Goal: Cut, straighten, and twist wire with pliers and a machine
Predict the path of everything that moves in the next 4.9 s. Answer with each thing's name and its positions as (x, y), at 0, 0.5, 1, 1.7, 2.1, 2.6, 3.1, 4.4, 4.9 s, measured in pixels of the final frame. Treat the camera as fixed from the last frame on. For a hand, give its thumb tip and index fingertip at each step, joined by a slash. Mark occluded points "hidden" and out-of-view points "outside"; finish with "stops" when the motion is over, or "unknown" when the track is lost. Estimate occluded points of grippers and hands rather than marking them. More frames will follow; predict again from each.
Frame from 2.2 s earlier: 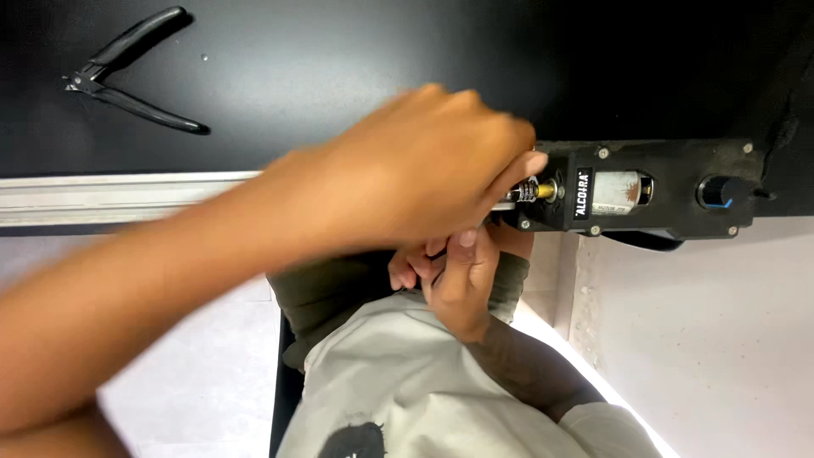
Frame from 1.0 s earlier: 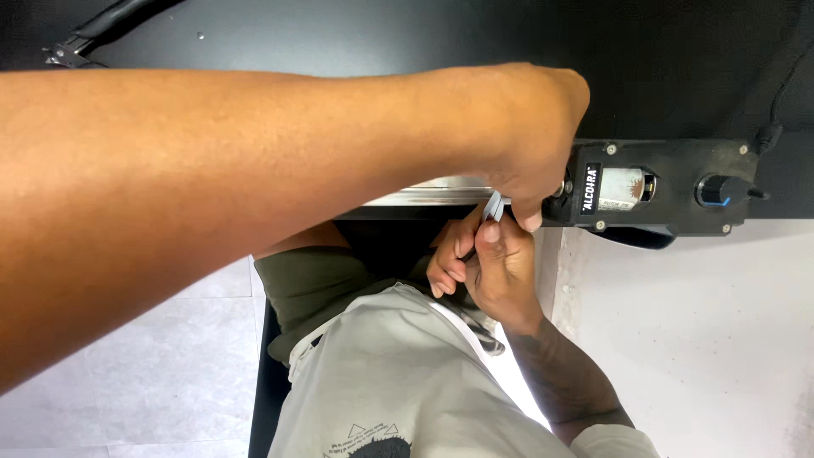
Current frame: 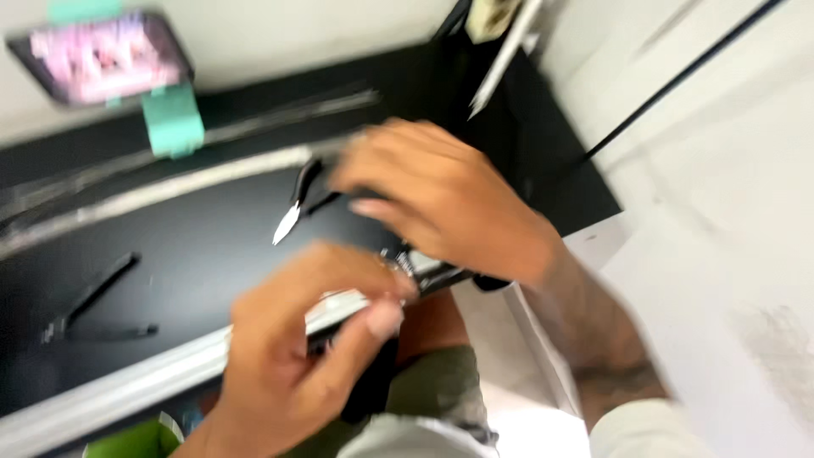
single thin wire strand: hidden hidden outside (664, 297) (599, 403) (463, 336) (418, 334) (351, 286) (349, 288)
left hand: (389, 301)/(399, 292) outside outside (582, 129)/(543, 31) (488, 428)/(500, 431) (407, 387)/(392, 333) (405, 355)/(412, 322) (343, 295)/(348, 289) (344, 296)/(350, 290)
right hand: (361, 206)/(350, 189) outside outside (563, 381)/(560, 385) (655, 402)/(646, 384) (501, 337)/(498, 333) (413, 344)/(428, 342) (355, 291)/(359, 263) (355, 280)/(366, 276)

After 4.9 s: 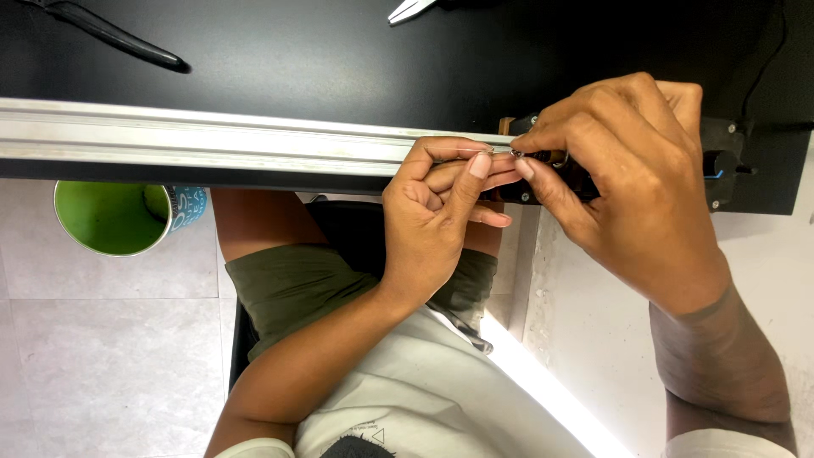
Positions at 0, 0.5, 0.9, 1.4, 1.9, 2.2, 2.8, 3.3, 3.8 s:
left hand: (481, 160)/(482, 153) (495, 159)/(495, 149) (497, 161)/(497, 149) (496, 166)/(497, 152) (499, 160)/(497, 153) (498, 161)/(497, 151) (501, 164)/(502, 151) (494, 164)/(496, 151) (490, 175)/(494, 167)
right hand: (514, 145)/(530, 148) (526, 143)/(528, 130) (521, 141)/(527, 143) (520, 135)/(531, 147) (528, 131)/(529, 135) (523, 137)/(528, 141) (523, 135)/(530, 145) (515, 137)/(532, 146) (504, 153)/(518, 129)

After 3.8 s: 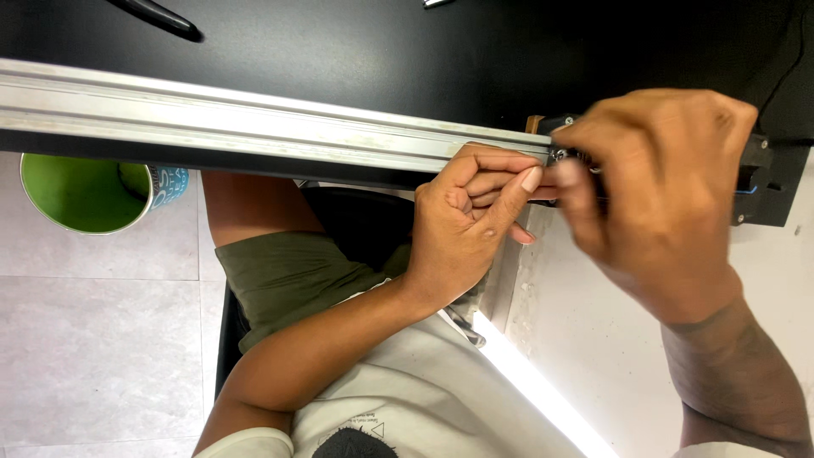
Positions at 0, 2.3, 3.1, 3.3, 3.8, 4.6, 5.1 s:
single thin wire strand: (539, 165) hidden (480, 227) (478, 225) (474, 221) (452, 212) (443, 192)
left hand: (533, 178)/(533, 169) (453, 362)/(459, 368) (439, 380)/(447, 350) (436, 376)/(443, 348) (427, 370)/(429, 372) (404, 365)/(404, 377) (393, 365)/(398, 370)
right hand: (561, 158)/(570, 133) outside outside outside outside outside outside

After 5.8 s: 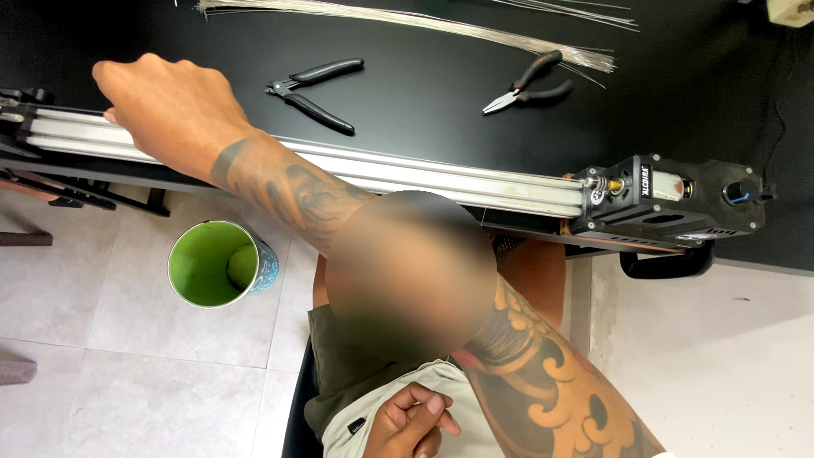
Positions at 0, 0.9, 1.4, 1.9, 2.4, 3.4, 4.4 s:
single thin wire strand: (480, 238) (442, 282) hidden hidden hidden (371, 309) (344, 312)
left hand: (439, 399)/(444, 410) (413, 400)/(420, 411) (398, 403)/(407, 412) (384, 404)/(391, 415) (371, 408)/(379, 417) (342, 405)/(351, 414) (314, 403)/(324, 411)
right hand: (119, 113)/(132, 106) (109, 108)/(123, 106) (99, 106)/(116, 105) (91, 103)/(110, 104) (81, 103)/(105, 102) (75, 100)/(98, 99) (77, 102)/(96, 101)

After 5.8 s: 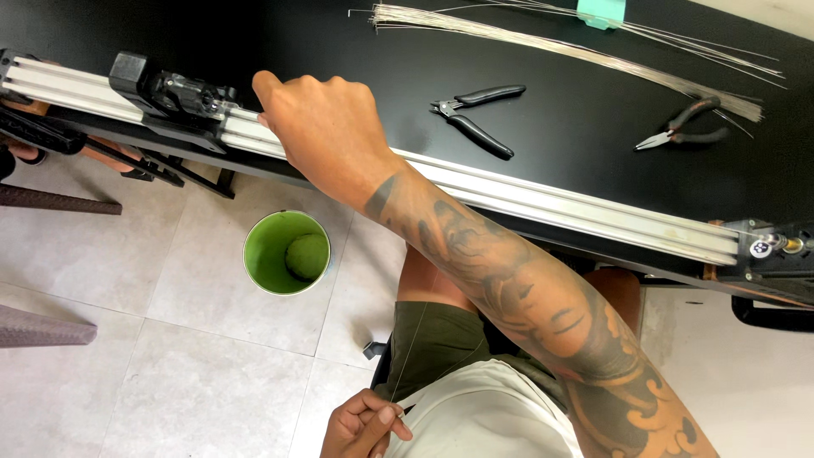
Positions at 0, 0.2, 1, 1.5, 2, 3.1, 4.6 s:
single thin wire strand: (420, 321) (415, 321) (403, 301) (395, 290) (389, 281) hidden (380, 239)
left hand: (393, 410)/(398, 418) (387, 409)/(393, 418) (365, 408)/(372, 415) (353, 404)/(360, 411) (339, 399)/(347, 406) (329, 393)/(337, 398) (317, 383)/(325, 390)
right hand: (271, 116)/(291, 112) (272, 116)/(291, 113) (267, 118)/(285, 114) (269, 115)/(286, 118) (269, 108)/(280, 121) (261, 105)/(278, 96) (390, 141)/(395, 150)

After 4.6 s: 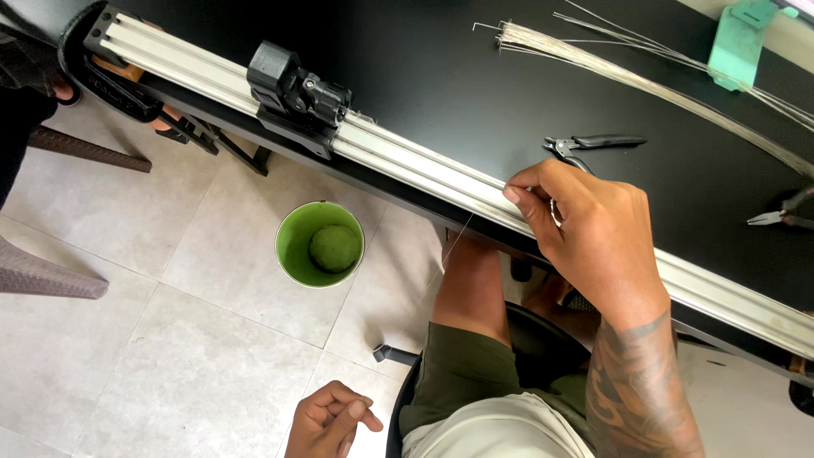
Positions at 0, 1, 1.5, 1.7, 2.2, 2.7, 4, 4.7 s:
single thin wire strand: (444, 261) (428, 243) (417, 237) (413, 234) (400, 225) (389, 215) (367, 198) hidden
left hand: (363, 403)/(368, 410) (345, 385)/(353, 393) (338, 374)/(344, 381) (334, 370)/(341, 377) (329, 356)/(335, 365) (320, 343)/(326, 352) (329, 278)/(334, 285) (391, 249)/(398, 244)
right hand: (521, 183)/(524, 194) (485, 167)/(490, 179) (470, 161)/(477, 172) (463, 158)/(469, 168) (442, 150)/(451, 158) (428, 139)/(433, 149) (420, 133)/(429, 143) (651, 247)/(645, 250)

